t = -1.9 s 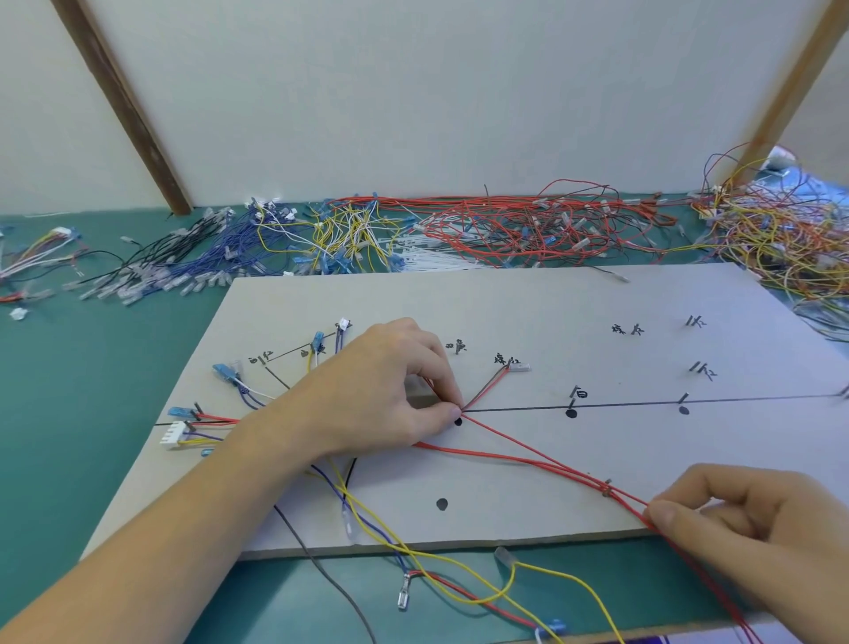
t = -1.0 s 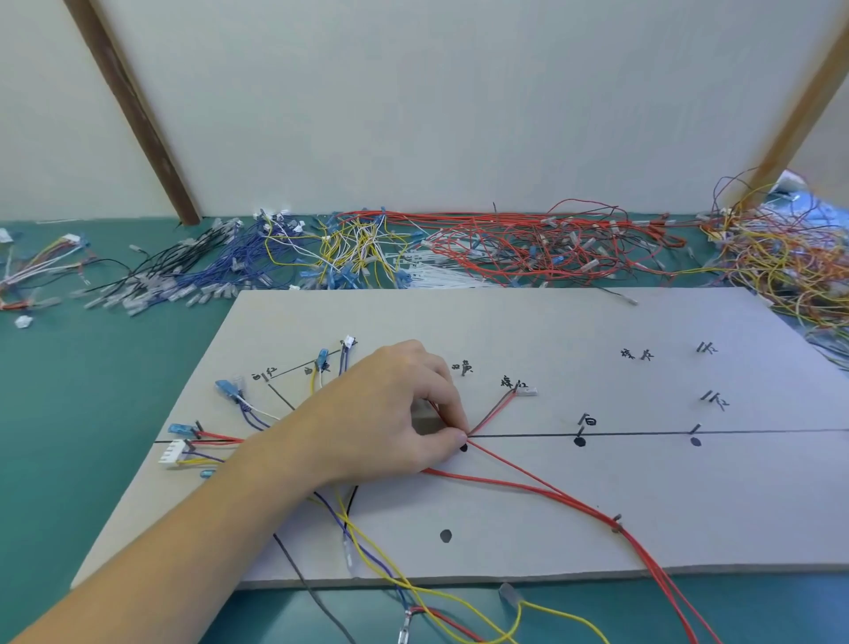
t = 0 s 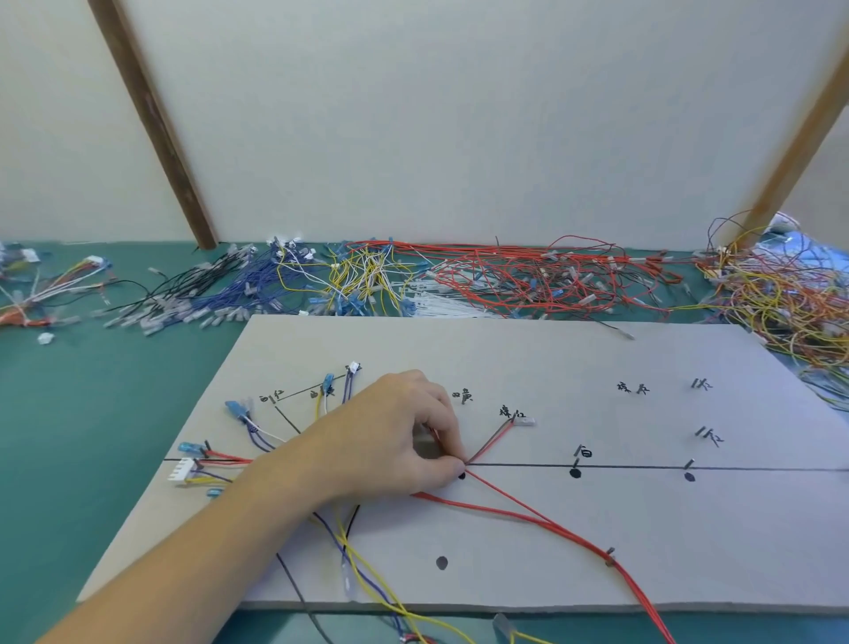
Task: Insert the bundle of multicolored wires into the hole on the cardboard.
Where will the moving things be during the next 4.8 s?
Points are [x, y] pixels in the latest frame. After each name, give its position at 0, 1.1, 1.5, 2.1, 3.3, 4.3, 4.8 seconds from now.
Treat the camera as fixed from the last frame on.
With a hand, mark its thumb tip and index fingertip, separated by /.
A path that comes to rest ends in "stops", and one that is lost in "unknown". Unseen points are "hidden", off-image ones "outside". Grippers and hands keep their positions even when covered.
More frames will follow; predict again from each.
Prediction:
multicolored wire harness: hidden hidden hidden [365, 478] [292, 488] [348, 497] [346, 493]

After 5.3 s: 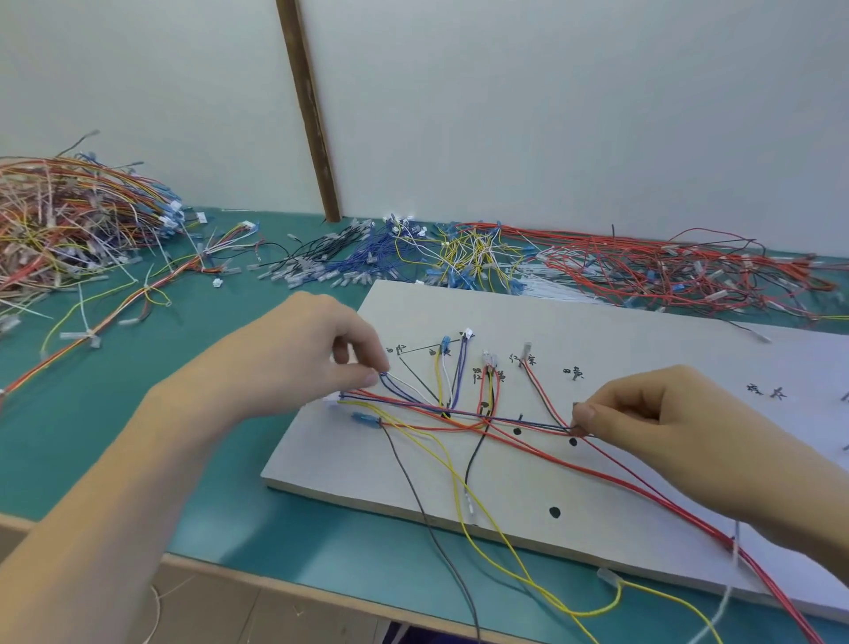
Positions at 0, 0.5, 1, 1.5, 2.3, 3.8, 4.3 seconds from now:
left hand: [380, 377]/[385, 374] [449, 403]/[451, 403] [446, 403]/[454, 398] [447, 406]/[465, 396] [448, 408]/[459, 401] [440, 405]/[456, 401] [451, 407]/[444, 382]
right hand: [572, 398]/[561, 427] [560, 383]/[571, 416] [545, 376]/[561, 397] [506, 320]/[522, 326] [471, 323]/[486, 312] [462, 359]/[466, 381] [463, 370]/[443, 391]

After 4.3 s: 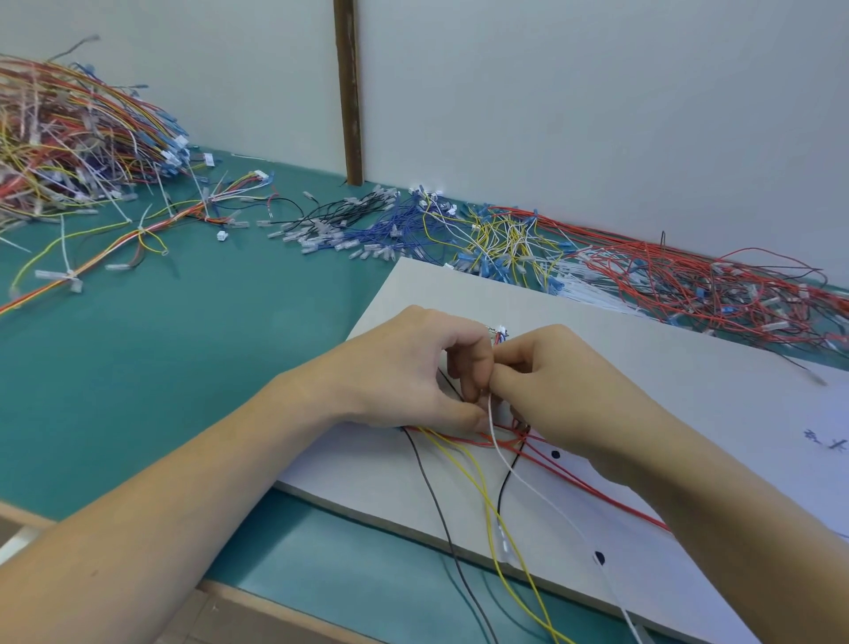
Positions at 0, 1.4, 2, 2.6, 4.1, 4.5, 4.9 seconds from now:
multicolored wire harness: [512, 442] [494, 434] [495, 435] [497, 436] [502, 433] [501, 434] [484, 435]
left hand: [485, 418]/[482, 389] [406, 318]/[401, 329] [421, 345]/[416, 343] [405, 381]/[434, 342] [407, 341]/[432, 317] [411, 333]/[439, 328] [427, 322]/[435, 323]
right hand: [502, 376]/[476, 397] [434, 327]/[432, 327] [426, 333]/[416, 331] [506, 333]/[461, 272] [497, 339]/[491, 331] [493, 329]/[480, 338] [462, 355]/[458, 364]

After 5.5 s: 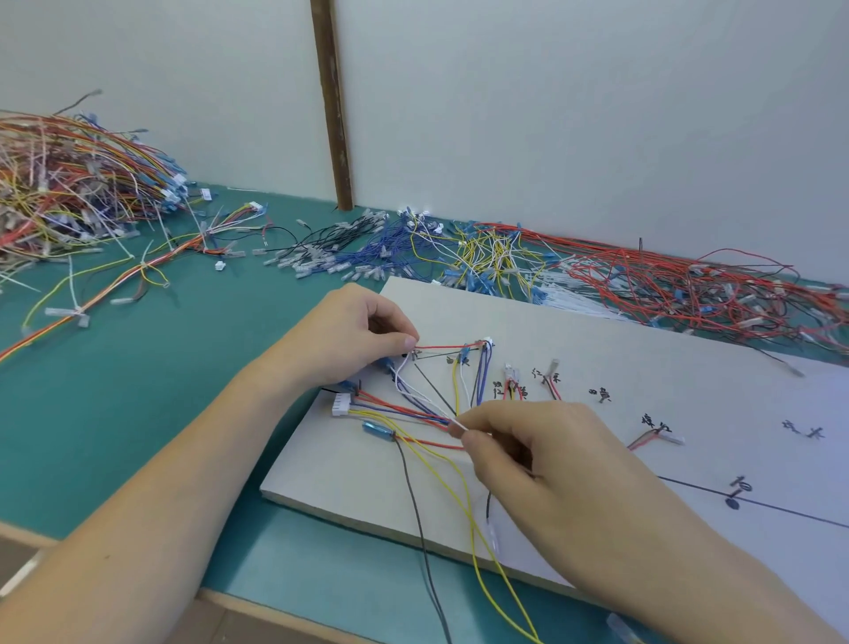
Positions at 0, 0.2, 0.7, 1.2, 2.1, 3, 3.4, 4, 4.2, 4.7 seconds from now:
multicolored wire harness: [458, 426] [475, 434] [502, 441] [504, 439] [507, 440] [493, 439] [492, 440] [493, 440] [511, 440] [510, 442]
left hand: [410, 343]/[414, 345] [408, 348]/[419, 351] [407, 335]/[435, 354] [486, 341]/[490, 338] [478, 349]/[488, 343] [483, 347]/[490, 346] [483, 348]/[489, 345] [479, 349]/[496, 344] [479, 349]/[495, 345] [483, 349]/[491, 336]
right hand: [470, 428]/[462, 450] [500, 445]/[458, 417] [530, 498]/[491, 455] [536, 521]/[494, 496] [556, 539]/[522, 519] unknown

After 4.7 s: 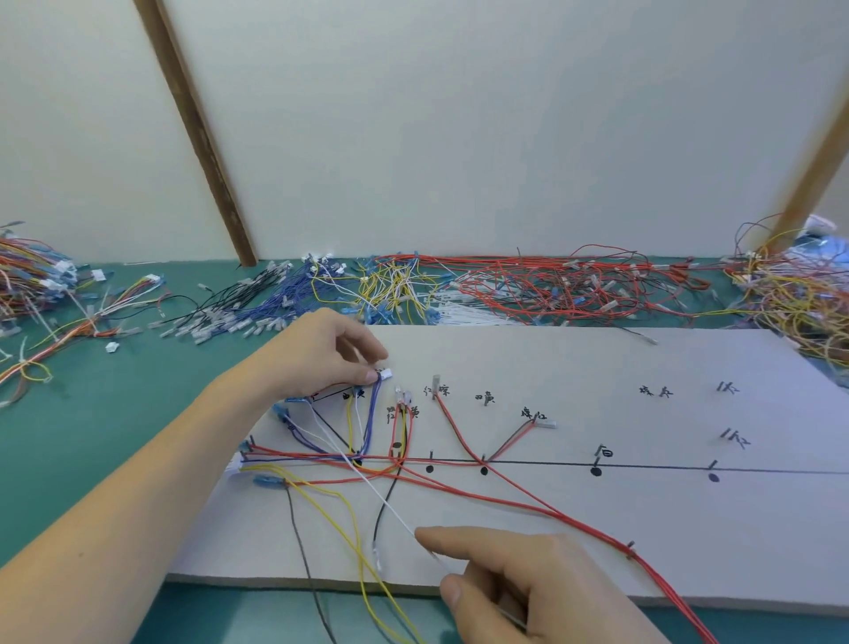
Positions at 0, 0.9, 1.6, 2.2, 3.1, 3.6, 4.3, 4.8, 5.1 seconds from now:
multicolored wire harness: [395, 463] [394, 463] [389, 468] [393, 465] [405, 473] [366, 463] [394, 464] stops
left hand: [377, 379]/[381, 365] [368, 370]/[382, 369] [340, 453]/[348, 452] [360, 454]/[371, 456] [401, 454]/[402, 443] [561, 456]/[569, 456] [595, 461]/[591, 461] [598, 458]/[607, 445] [598, 455]/[604, 448]
right hand: [427, 572]/[396, 541] [470, 561]/[435, 562] [474, 578]/[428, 588] [538, 519]/[525, 537] [605, 481]/[619, 500] [606, 462]/[612, 456] [596, 434]/[587, 428] [616, 467]/[609, 461] [618, 473]/[612, 469]

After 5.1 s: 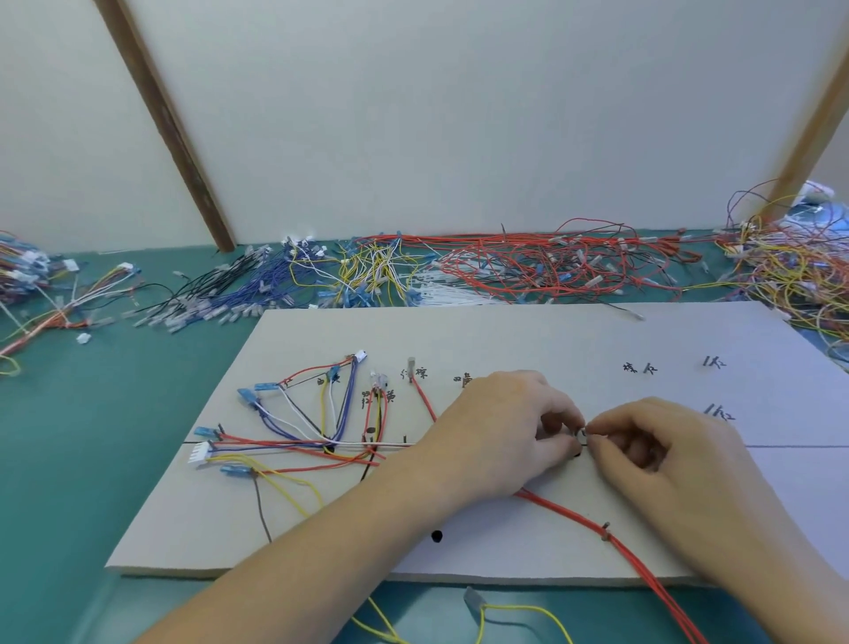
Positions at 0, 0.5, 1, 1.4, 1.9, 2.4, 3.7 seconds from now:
multicolored wire harness: [366, 453] [367, 451] [368, 450] [369, 452] [368, 451] [360, 458] [344, 444]
left hand: [576, 435]/[583, 427] [581, 430]/[586, 422] [574, 426]/[582, 415] [575, 429]/[582, 416] [556, 423]/[576, 403] [275, 367]/[312, 361] [196, 444]/[215, 412]
right hand: [597, 452]/[590, 449] [593, 449]/[591, 447] [590, 448]/[592, 456] [587, 449]/[586, 436] [585, 446]/[574, 418] [617, 404]/[600, 396] [275, 507]/[303, 519]

